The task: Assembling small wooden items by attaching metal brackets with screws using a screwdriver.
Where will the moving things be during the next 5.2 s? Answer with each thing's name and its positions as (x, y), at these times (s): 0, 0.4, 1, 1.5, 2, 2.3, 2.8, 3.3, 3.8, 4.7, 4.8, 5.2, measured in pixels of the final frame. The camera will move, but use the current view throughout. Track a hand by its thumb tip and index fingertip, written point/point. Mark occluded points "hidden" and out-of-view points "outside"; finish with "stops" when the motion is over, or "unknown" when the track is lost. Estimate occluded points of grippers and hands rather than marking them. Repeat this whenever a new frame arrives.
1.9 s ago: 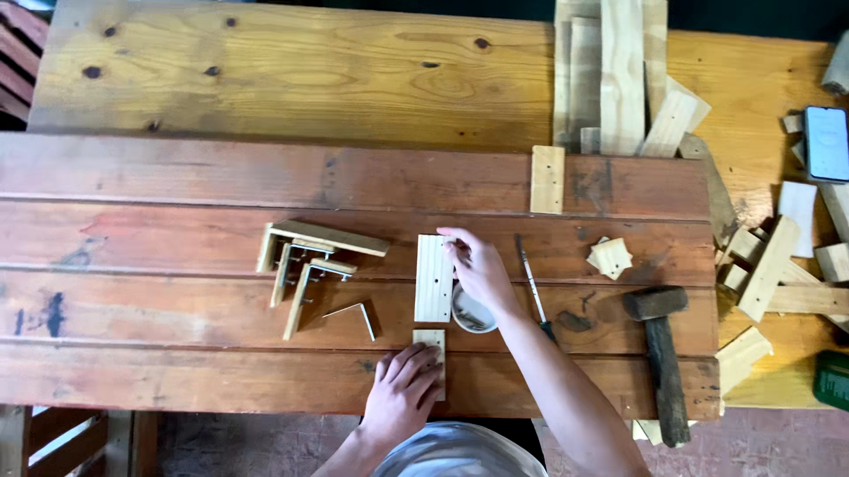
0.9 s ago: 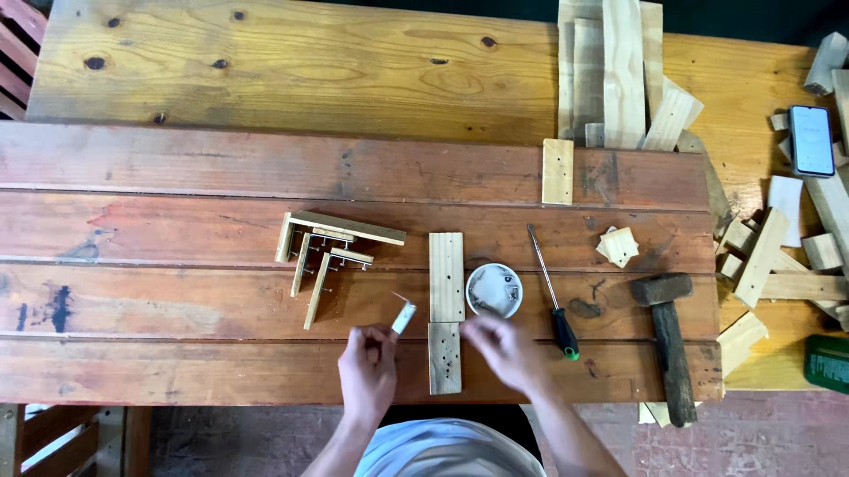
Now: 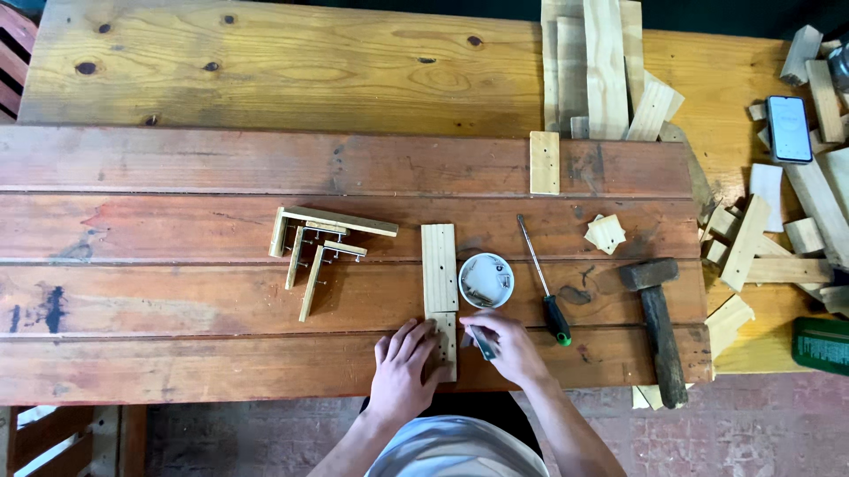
short pale wooden board with holes: (443, 346) (449, 342) (450, 340) (450, 337) (451, 319) stops
metal L-shaped bracket: (479, 341) (466, 330) (459, 326) (460, 322) (459, 300) (458, 295) stops
left hand: (445, 366)/(439, 335) (453, 360)/(446, 333) (453, 359)/(447, 333) (450, 358)/(464, 339) (451, 336)/(461, 317) (448, 333)/(460, 315) (453, 329)/(458, 308) (446, 321)/(451, 303) (458, 327)/(458, 325) (455, 323)/(457, 310) stops
right hand: (466, 336)/(459, 322) (478, 326)/(465, 314) (457, 311)/(459, 305) (505, 301)/(508, 294) (486, 286)/(485, 282) (478, 276)/(475, 266) (478, 280)/(473, 273) (480, 283)/(485, 280) (469, 326)/(468, 321) (467, 320)/(464, 313) stops

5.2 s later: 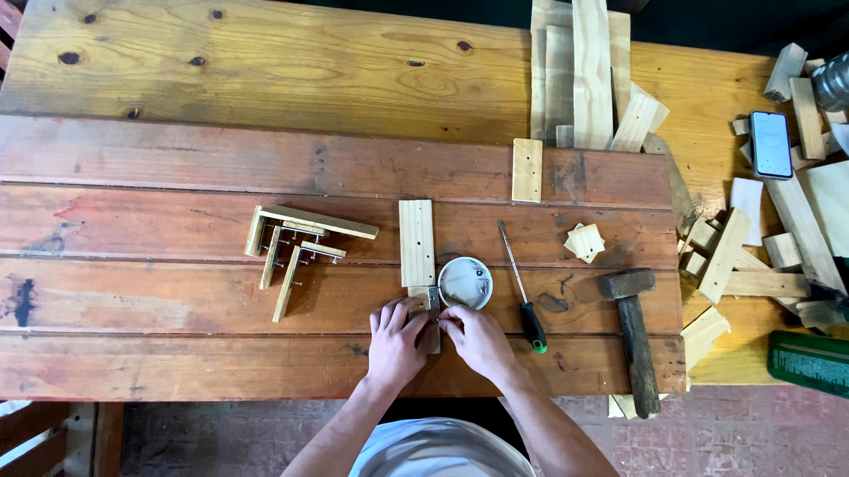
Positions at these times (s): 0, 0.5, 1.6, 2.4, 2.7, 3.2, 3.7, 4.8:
screwdriver with green and black handle: (521, 288) (521, 288) (521, 288) (495, 338) (480, 335) (484, 340) (480, 329) (466, 347)
right hand: (441, 321)/(439, 318) (439, 322)/(438, 320) (494, 327)/(525, 309) (505, 354)/(521, 329) (487, 349)/(503, 325) (477, 359)/(500, 328) (480, 341)/(501, 319) (492, 372)/(492, 361)

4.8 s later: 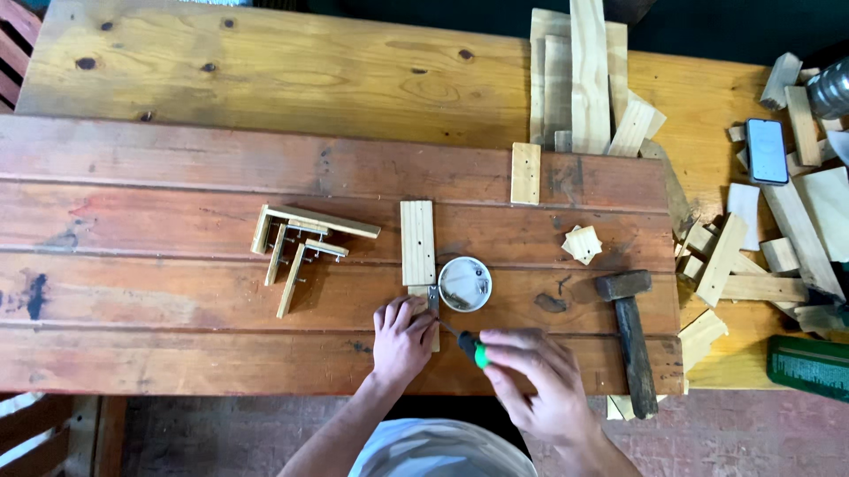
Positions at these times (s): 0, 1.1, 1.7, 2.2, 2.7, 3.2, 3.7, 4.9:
screwdriver with green and black handle: (464, 341) (463, 338) (470, 335) (465, 340) (470, 342) (476, 337) (514, 320) (499, 287)
right hand: (490, 364)/(489, 352) (480, 361)/(490, 351) (485, 362)/(492, 345) (469, 372)/(478, 326) (457, 369)/(487, 344) (458, 365)/(494, 332) (504, 393)/(545, 365) (449, 281)/(447, 275)

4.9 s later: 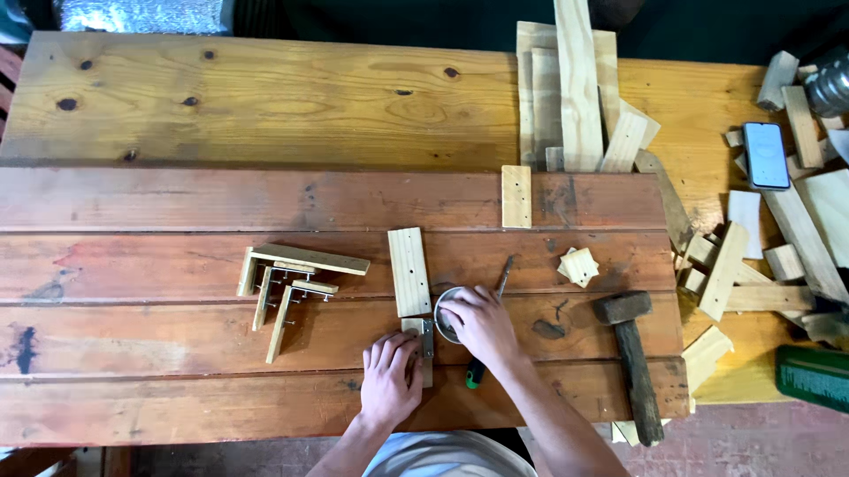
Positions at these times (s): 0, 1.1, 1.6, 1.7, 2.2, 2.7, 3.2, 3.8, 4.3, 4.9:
screwdriver with green and black handle: (494, 315) (494, 315) (494, 315) (494, 315) (494, 315) (491, 323) (550, 332) (492, 366) (477, 368) (476, 365)
left hand: (418, 360)/(419, 342) (413, 347)/(416, 339) (420, 348)/(419, 332) (417, 346)/(419, 335) (425, 339)/(427, 330) stops
right hand: (442, 313)/(440, 306) (430, 331)/(432, 331) (434, 331)/(441, 340) (435, 327)/(439, 341) (432, 331)/(436, 336) (451, 370)/(485, 349) (562, 361)/(583, 342) (509, 386)/(530, 370) (484, 387)/(505, 369) (482, 382)/(499, 370)

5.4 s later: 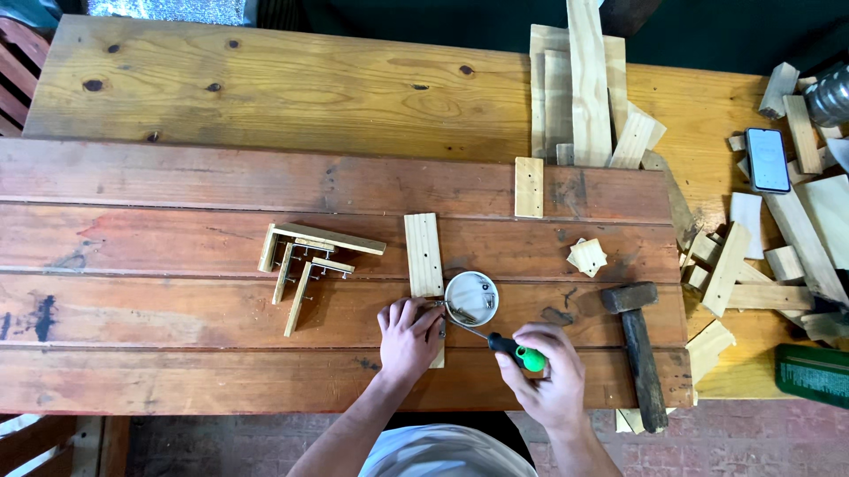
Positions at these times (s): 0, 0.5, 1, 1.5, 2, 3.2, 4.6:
right hand: (500, 356)/(520, 341) (494, 358)/(517, 344) (495, 367)/(518, 350) (504, 373)/(518, 358) (503, 382)/(513, 371) (520, 390)/(502, 362) (519, 357)/(508, 341)

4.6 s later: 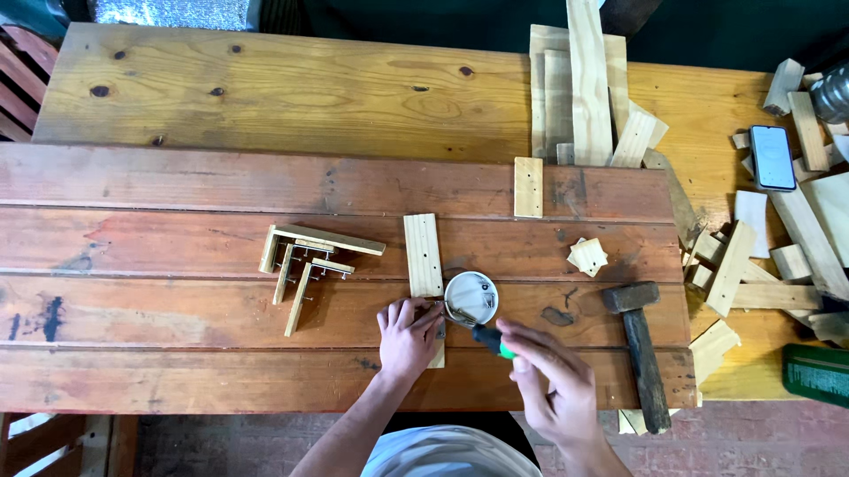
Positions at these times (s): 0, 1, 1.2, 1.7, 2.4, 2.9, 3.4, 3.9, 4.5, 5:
long pale wooden board with holes: (423, 256) (423, 256) (423, 256) (423, 256) (423, 256) (423, 256) (423, 256) (423, 256) (430, 238) (454, 230)
short pale wooden board with holes: (431, 335) (431, 334) (431, 335) (431, 336) (432, 335) (432, 335) (428, 325) (405, 304) (429, 300) (429, 300)
screwdriver with green and black handle: (479, 333) (468, 332) (460, 335) (461, 329) (471, 337) (470, 344) (514, 312) (500, 305) (511, 283) (511, 283)
left hand: (438, 318)/(443, 305) (438, 317)/(440, 305) (439, 320)/(443, 305) (440, 317)/(442, 307) (440, 318)/(442, 306) (439, 316)/(442, 304) (454, 335)/(428, 313) (398, 329)/(418, 313) (422, 278)/(420, 246) (452, 273)/(426, 231)
right hand: (515, 356)/(503, 340) (495, 348)/(498, 337) (477, 358)/(494, 356) (467, 352)/(476, 327) (457, 346)/(469, 336) (489, 359)/(482, 343) (518, 376)/(514, 356) (491, 364)/(484, 349) (457, 266)/(454, 253) (465, 262)/(466, 252)

